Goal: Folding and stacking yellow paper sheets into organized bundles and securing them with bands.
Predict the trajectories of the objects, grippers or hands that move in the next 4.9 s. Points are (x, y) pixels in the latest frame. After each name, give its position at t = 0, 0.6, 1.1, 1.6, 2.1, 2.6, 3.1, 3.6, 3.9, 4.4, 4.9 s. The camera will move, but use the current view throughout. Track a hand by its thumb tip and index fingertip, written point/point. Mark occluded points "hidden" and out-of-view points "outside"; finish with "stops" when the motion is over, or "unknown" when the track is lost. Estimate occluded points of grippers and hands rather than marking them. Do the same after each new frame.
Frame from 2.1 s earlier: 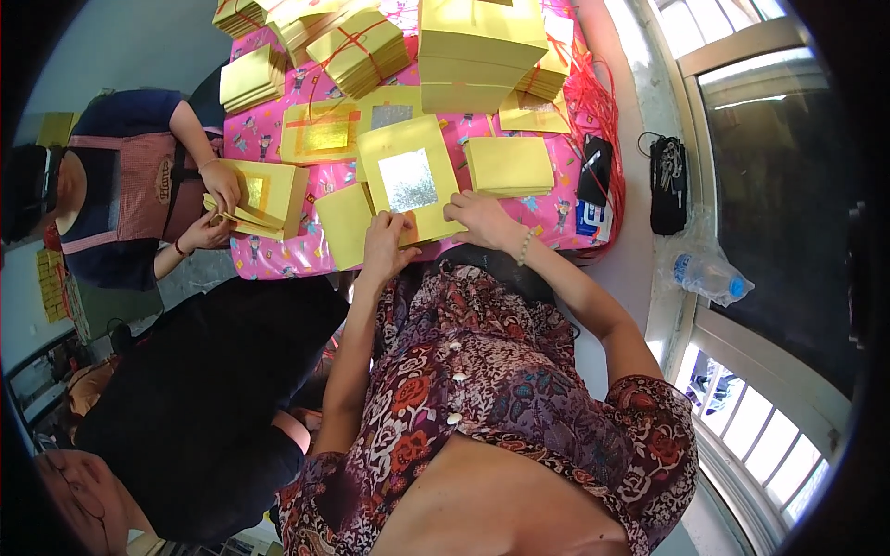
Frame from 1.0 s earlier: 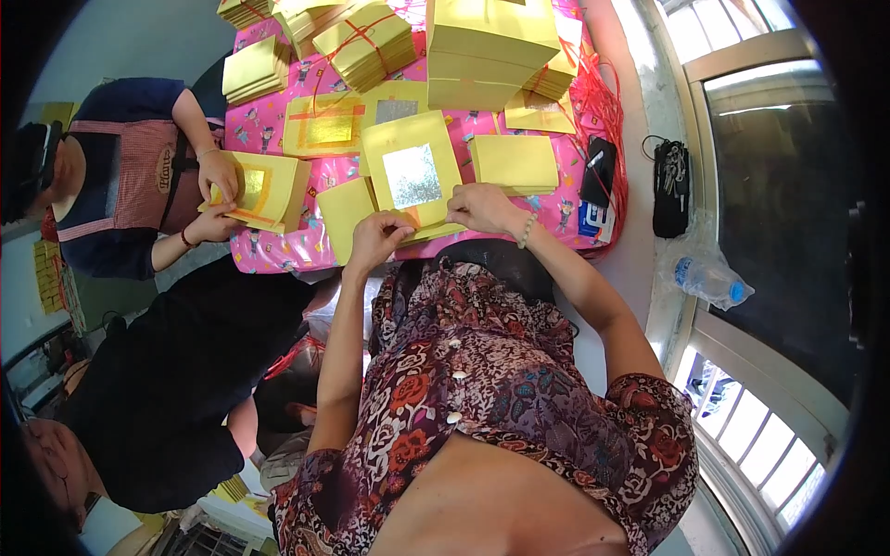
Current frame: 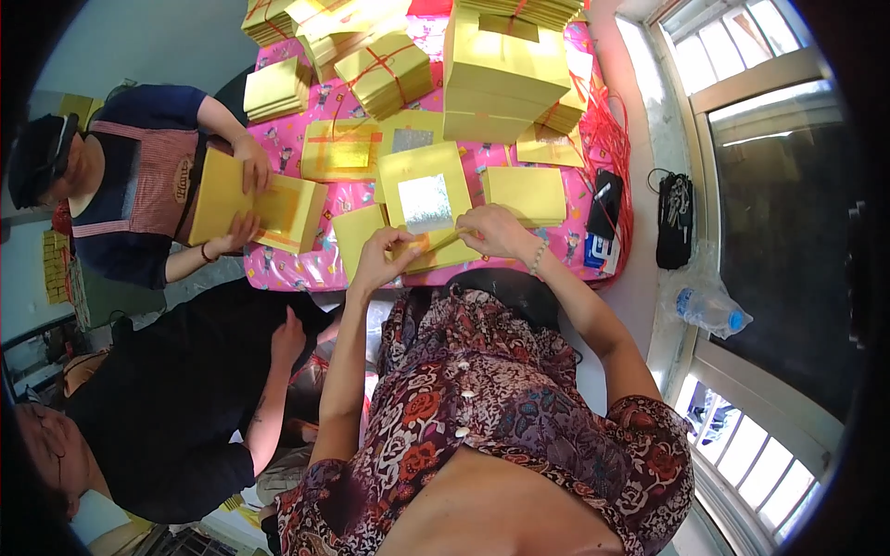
yellow paper with silver foil square: (424, 199) (420, 177) stops
left hand: (417, 251)/(410, 241) (393, 199)/(389, 197) (398, 196)/(384, 189) (397, 194)/(384, 188) (398, 193)/(383, 188) (392, 188)/(376, 180) (425, 197)/(409, 184) (425, 198)/(409, 184) (421, 203)/(405, 187) (403, 207)/(395, 193) (400, 200)/(387, 190)
right hand: (463, 237)/(463, 227) (446, 179)/(450, 169) (447, 180)/(463, 175) (447, 176)/(465, 176) (447, 179)/(465, 175) (445, 178)/(461, 171) (450, 173)/(464, 163) (440, 199)/(445, 192) (437, 200)/(446, 193) (435, 204)/(445, 195) (433, 206)/(437, 179)

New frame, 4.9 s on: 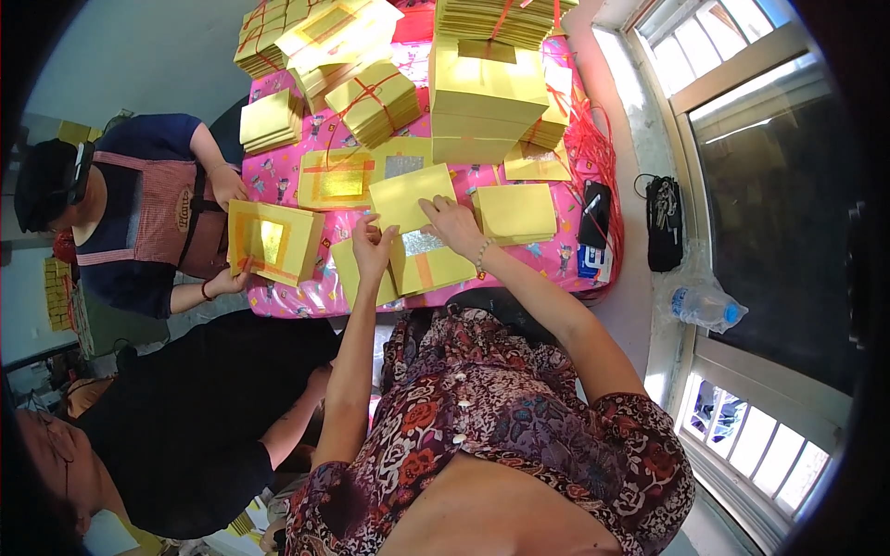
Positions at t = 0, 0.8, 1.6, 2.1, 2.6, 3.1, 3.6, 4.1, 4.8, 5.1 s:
yellow paper with silver foil square: (413, 197) (454, 189) (512, 208) stops
yellow paper with silver foil square: (423, 243) (423, 243) (423, 243) (423, 243) (423, 243) (420, 228) (419, 226) (419, 226) (403, 209) (405, 201)
left hand: (393, 227)/(379, 217) (414, 220)/(402, 208) (413, 254)/(410, 246) (411, 265)/(407, 256) (419, 290)/(415, 269) (416, 284)/(411, 276) (414, 274)/(411, 274) (415, 273)/(412, 274) (394, 242)/(389, 232) (388, 219)/(385, 216)
right hand: (424, 231)/(427, 204) (490, 201)/(489, 194) (541, 216)/(544, 211) (545, 217)/(557, 214) (468, 274)/(464, 255) (456, 272)/(464, 263) (452, 267)/(461, 260) (453, 266)/(463, 261) (443, 219)/(442, 206) (441, 206)/(445, 200)

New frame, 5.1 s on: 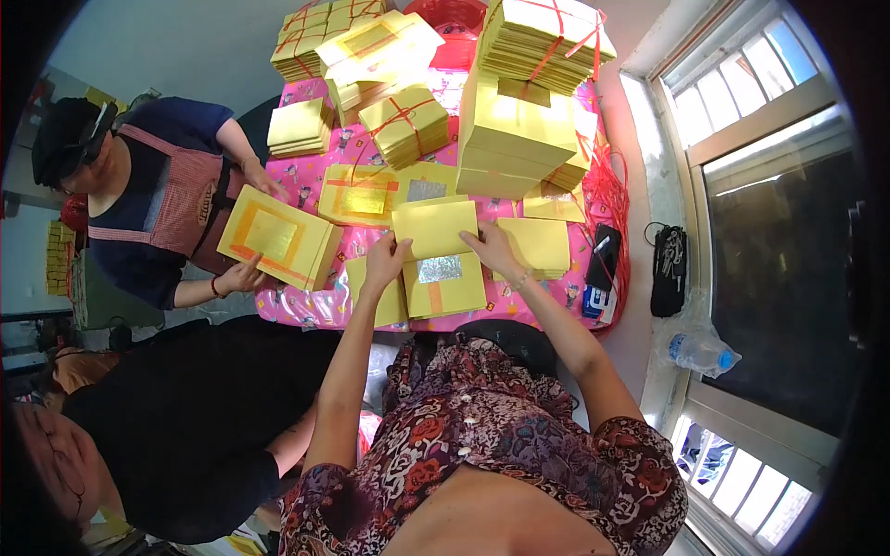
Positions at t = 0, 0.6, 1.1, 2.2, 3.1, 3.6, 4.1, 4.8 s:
yellow paper with silver foil square: (435, 228) (436, 225) (436, 225) (438, 221) (438, 223) (436, 223) (437, 221) (488, 222)
left hand: (408, 240)/(405, 237) (410, 231)/(398, 230) (410, 232)/(395, 231) (436, 243)/(419, 226) (418, 251)/(410, 243) (414, 251)/(411, 245) (403, 242)/(392, 241) (442, 246)/(435, 235)
right hand: (461, 235)/(465, 229) (460, 224)/(475, 227) (459, 226)/(474, 229) (461, 221)/(474, 217) (445, 250)/(455, 244) (435, 255)/(453, 238) (446, 254)/(453, 234) (527, 234)/(525, 226)

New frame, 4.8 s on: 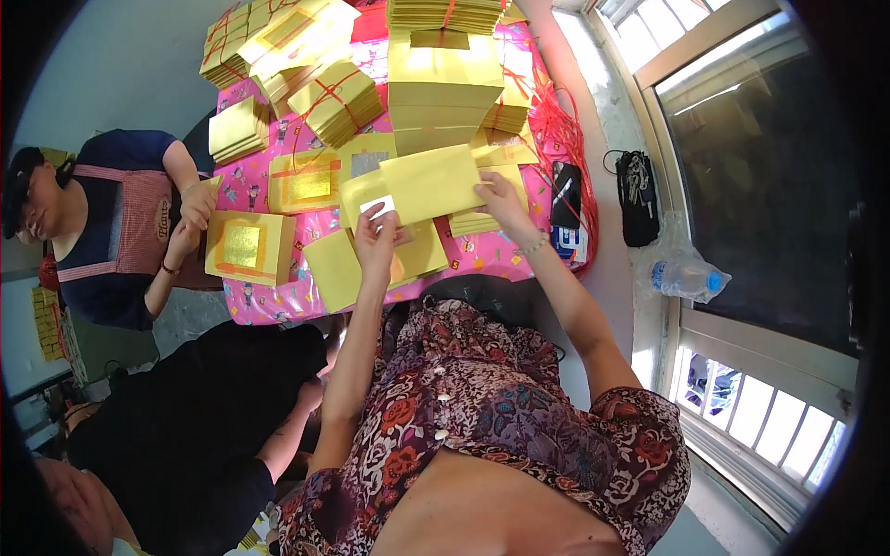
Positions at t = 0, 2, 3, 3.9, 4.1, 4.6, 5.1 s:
yellow paper with silver foil square: (431, 182) (483, 190) stops
yellow paper with silver foil square: (398, 232) (385, 223) stops
left hand: (388, 216)/(380, 207) (390, 284)/(383, 271) (387, 276)/(383, 273) (382, 268)/(377, 265) (383, 266)/(378, 258) (381, 264)/(385, 256) (392, 272)/(389, 262)
right hand: (475, 186)/(472, 178) (423, 268)/(430, 259) (420, 263)/(426, 258) (435, 269)/(422, 246) (442, 270)/(424, 243) (436, 262)/(419, 235) (429, 263)/(420, 234)

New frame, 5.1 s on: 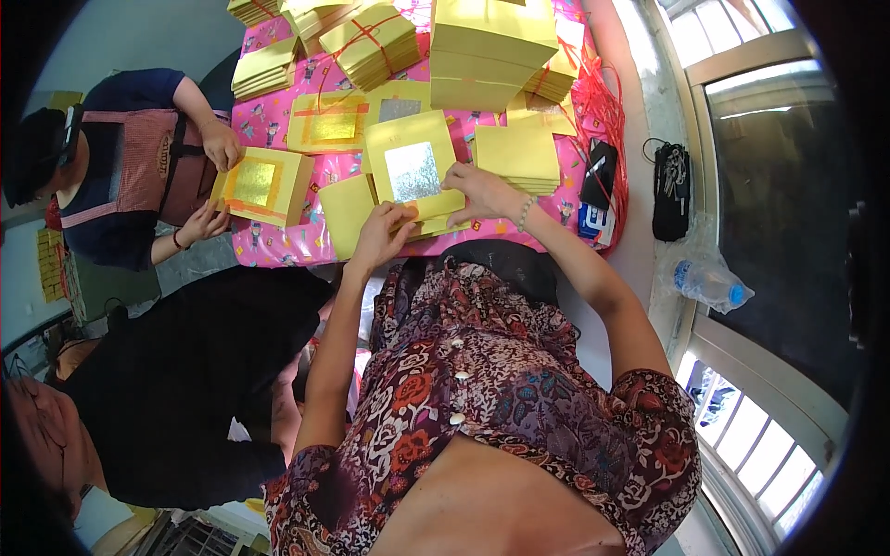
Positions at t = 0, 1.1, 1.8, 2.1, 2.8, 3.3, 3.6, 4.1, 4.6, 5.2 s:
yellow paper with silver foil square: (412, 170) (408, 141) (411, 146) stops
left hand: (413, 225)/(411, 214) (381, 160)/(374, 163) (384, 161)/(371, 160) (384, 162)/(371, 161) (383, 161)/(367, 159) (397, 164)/(386, 152) (417, 167)/(393, 153) (418, 168)/(394, 153) (409, 176)/(390, 157) (398, 176)/(381, 167)
right hand: (452, 221)/(447, 189) (439, 155)/(451, 147) (444, 155)/(460, 151) (444, 157)/(461, 152) (443, 155)/(459, 154) (443, 152)/(460, 152) (444, 152)/(461, 151) (433, 169)/(437, 162) (429, 175)/(436, 166) (425, 176)/(431, 155)

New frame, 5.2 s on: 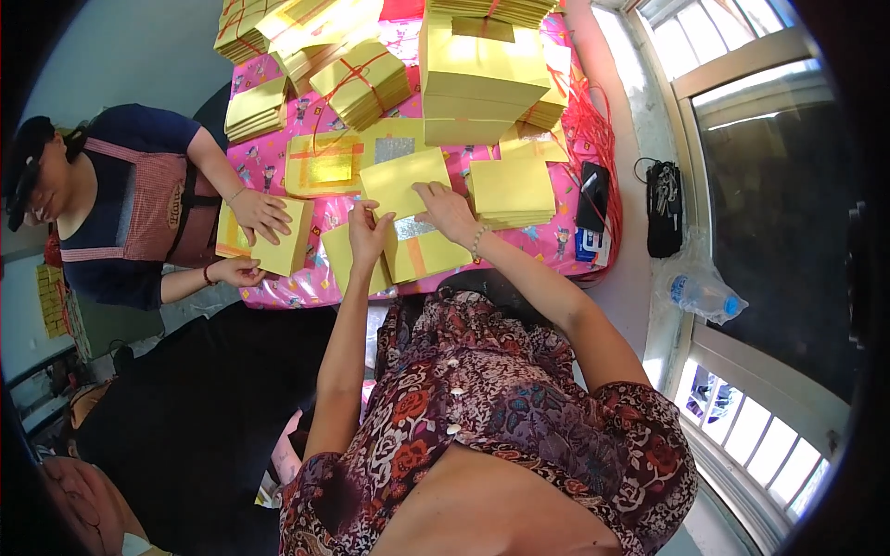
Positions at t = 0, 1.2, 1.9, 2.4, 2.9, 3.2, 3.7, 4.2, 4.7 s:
yellow paper with silver foil square: (406, 183) (494, 174) (499, 189) (502, 182) stops
yellow paper with silver foil square: (414, 228) (414, 228) (414, 228) (414, 228) (414, 228) (393, 219) (394, 220) (381, 218) (373, 188)
left hand: (391, 213)/(375, 205) (448, 196)/(439, 178) (463, 204)/(458, 187) (410, 250)/(406, 236) (408, 273)/(403, 256) (407, 268)/(402, 261) (405, 262)/(402, 260) (398, 259)/(391, 244) (376, 207)/(371, 201)
right hand: (418, 212)/(422, 191) (516, 188)/(531, 169) (526, 200)/(542, 187) (507, 193)/(516, 176) (446, 264)/(441, 246) (442, 254)/(451, 246) (441, 250)/(449, 245) (439, 235)/(445, 231) (431, 199)/(436, 185)

